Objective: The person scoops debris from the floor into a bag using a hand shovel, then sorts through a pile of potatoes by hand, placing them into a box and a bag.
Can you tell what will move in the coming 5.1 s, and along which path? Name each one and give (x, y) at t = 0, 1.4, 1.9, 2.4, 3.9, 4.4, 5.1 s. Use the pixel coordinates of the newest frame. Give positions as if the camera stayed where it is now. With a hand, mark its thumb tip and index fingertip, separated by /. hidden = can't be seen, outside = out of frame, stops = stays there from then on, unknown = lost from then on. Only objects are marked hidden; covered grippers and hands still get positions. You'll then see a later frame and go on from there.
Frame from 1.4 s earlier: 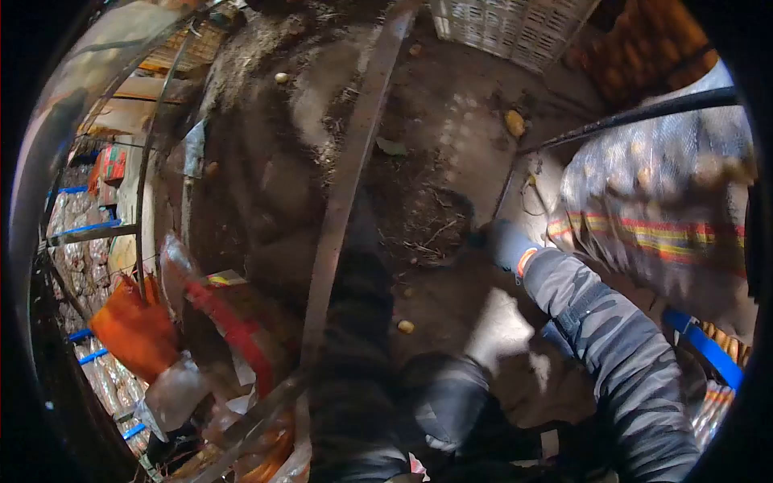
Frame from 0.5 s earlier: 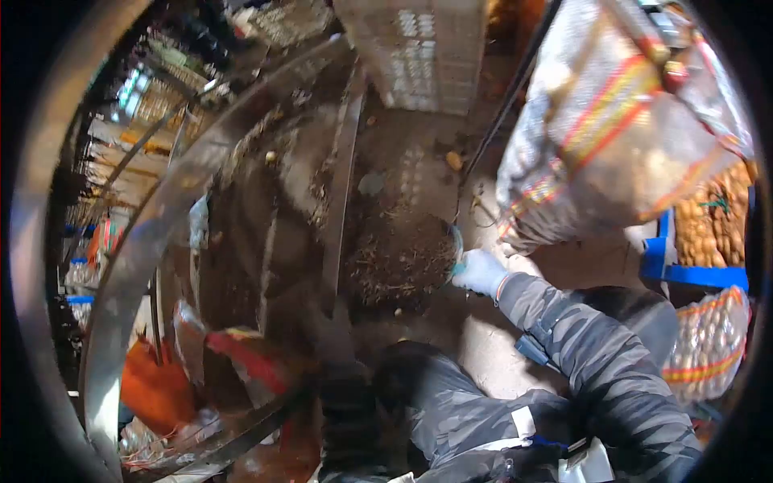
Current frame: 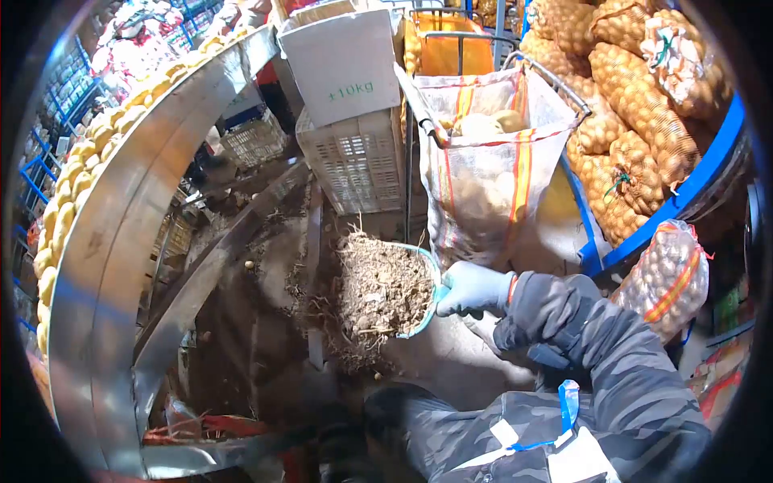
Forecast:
green-rimmed hand shovel: (396, 290) (326, 193) (523, 43) (510, 56) (395, 306) (350, 260) (335, 304)
right hand: (442, 310)/(451, 311) (459, 185)/(467, 199) (596, 65)/(603, 66) (587, 80)/(582, 71) (415, 313)/(423, 320) (377, 281)/(379, 276) (369, 303)/(367, 297)

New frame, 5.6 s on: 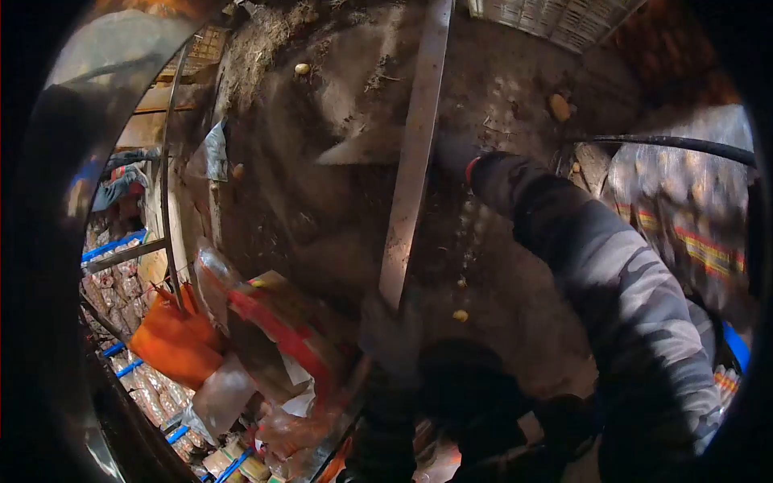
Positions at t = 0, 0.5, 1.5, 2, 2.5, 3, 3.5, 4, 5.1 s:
green-rimmed hand shovel: (374, 147) (449, 188) (520, 239) (505, 250) (545, 308) hidden hidden hidden (542, 223)
left hand: (410, 293)/(382, 293) (411, 295)/(385, 299) (439, 215)/(426, 208) (490, 266)/(474, 241) (422, 344)/(385, 337) (407, 313)/(381, 304) (409, 307)/(388, 302) (410, 311)/(384, 300) (412, 306)/(372, 294)
right hand: (437, 151)/(434, 145) (502, 213)/(500, 203) (561, 254)/(573, 253) (526, 266)/(539, 271) (579, 342)/(593, 340) unknown

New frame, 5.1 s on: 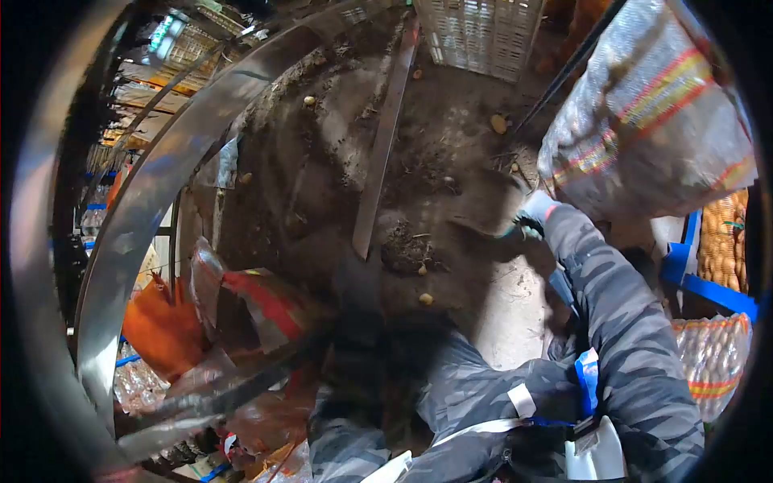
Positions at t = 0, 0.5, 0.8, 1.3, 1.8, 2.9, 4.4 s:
green-rimmed hand shovel: (486, 205) (370, 207) (414, 197) (537, 300) hidden (499, 272) (577, 323)
right hand: (502, 217)/(505, 213) (386, 196)/(393, 192) (440, 221)/(448, 224) (608, 353)/(620, 344) unknown

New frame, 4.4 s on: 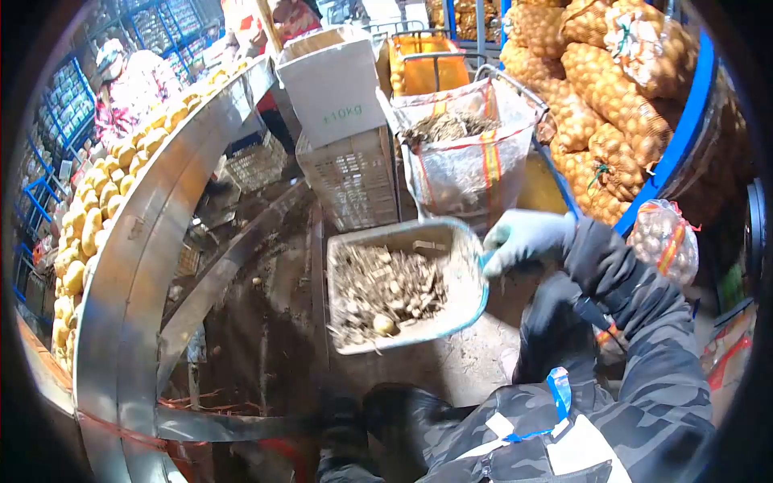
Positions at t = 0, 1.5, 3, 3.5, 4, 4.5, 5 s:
green-rimmed hand shovel: (408, 285) (721, 222) hidden hidden hidden (673, 176) (673, 176)
white woven sack with orange stripes: (469, 157) (469, 157) (469, 157) (456, 173) (461, 179) (461, 168) (464, 178)
left hand: (335, 359)/(316, 359) (337, 353)/(318, 352) (399, 387)/(393, 385) (386, 327)/(384, 320) (372, 299)/(372, 294) (323, 329)/(313, 337) (310, 356)/(299, 353)
right hand: (489, 270)/(493, 270) (708, 242)/(704, 242) (485, 276)/(480, 277) (481, 119)/(478, 105) (473, 130)/(464, 121) (495, 100)/(490, 84) (511, 97)/(511, 94)

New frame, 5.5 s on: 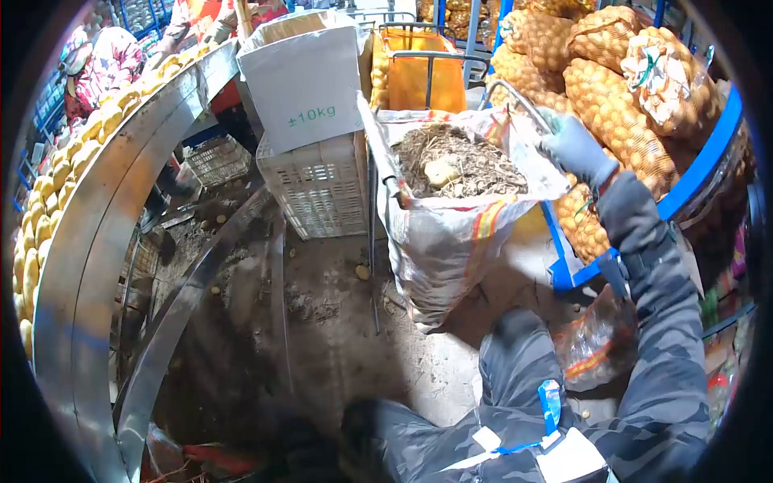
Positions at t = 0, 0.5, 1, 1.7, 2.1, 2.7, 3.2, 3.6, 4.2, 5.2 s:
oval yellow potato: (361, 272) (361, 272) (361, 272) (361, 272) (361, 272) (361, 272) (361, 272) (361, 272) (360, 271) (398, 379)
left hand: (275, 384)/(263, 381) (268, 385)/(263, 383) (268, 382)/(261, 382) (270, 381)/(262, 382) (269, 384)/(260, 385) (272, 379)/(259, 377) (291, 374)/(272, 374) (293, 368)/(277, 376) (293, 370)/(276, 374) (286, 369)/(273, 377)
right hand: (532, 132)/(526, 123) (512, 114)/(506, 100) (428, 189)/(422, 171) (443, 193)/(434, 176) (442, 194)/(433, 181) (458, 90)/(449, 85) (366, 338)/(371, 339) (346, 306)/(349, 290) (344, 284)/(348, 274) (377, 378)/(374, 379)

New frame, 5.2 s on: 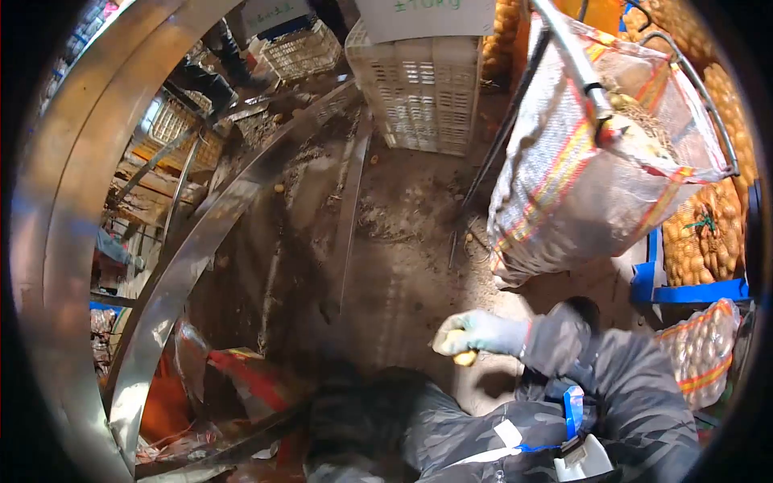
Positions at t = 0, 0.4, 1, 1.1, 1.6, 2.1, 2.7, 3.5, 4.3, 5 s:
white woven sack with orange stripes: (592, 175) (592, 175) (592, 175) (592, 175) (592, 175) (592, 175) (580, 200) (569, 180) (540, 185) (542, 178)
oval yellow potato: (464, 355) (494, 372) (577, 396) (606, 397) hidden hidden hidden hidden hidden hidden
small yellow potato: (279, 187) (318, 232) (435, 351) (473, 385) (404, 328) hidden hidden hidden hidden hidden
left hand: (338, 303)/(321, 308) (327, 292)/(327, 297) (471, 311)/(504, 313) (549, 346)/(568, 347) unknown
right hand: (443, 351)/(438, 347) (472, 360)/(461, 360) (555, 373)/(538, 391) (592, 369)/(571, 386) unknown

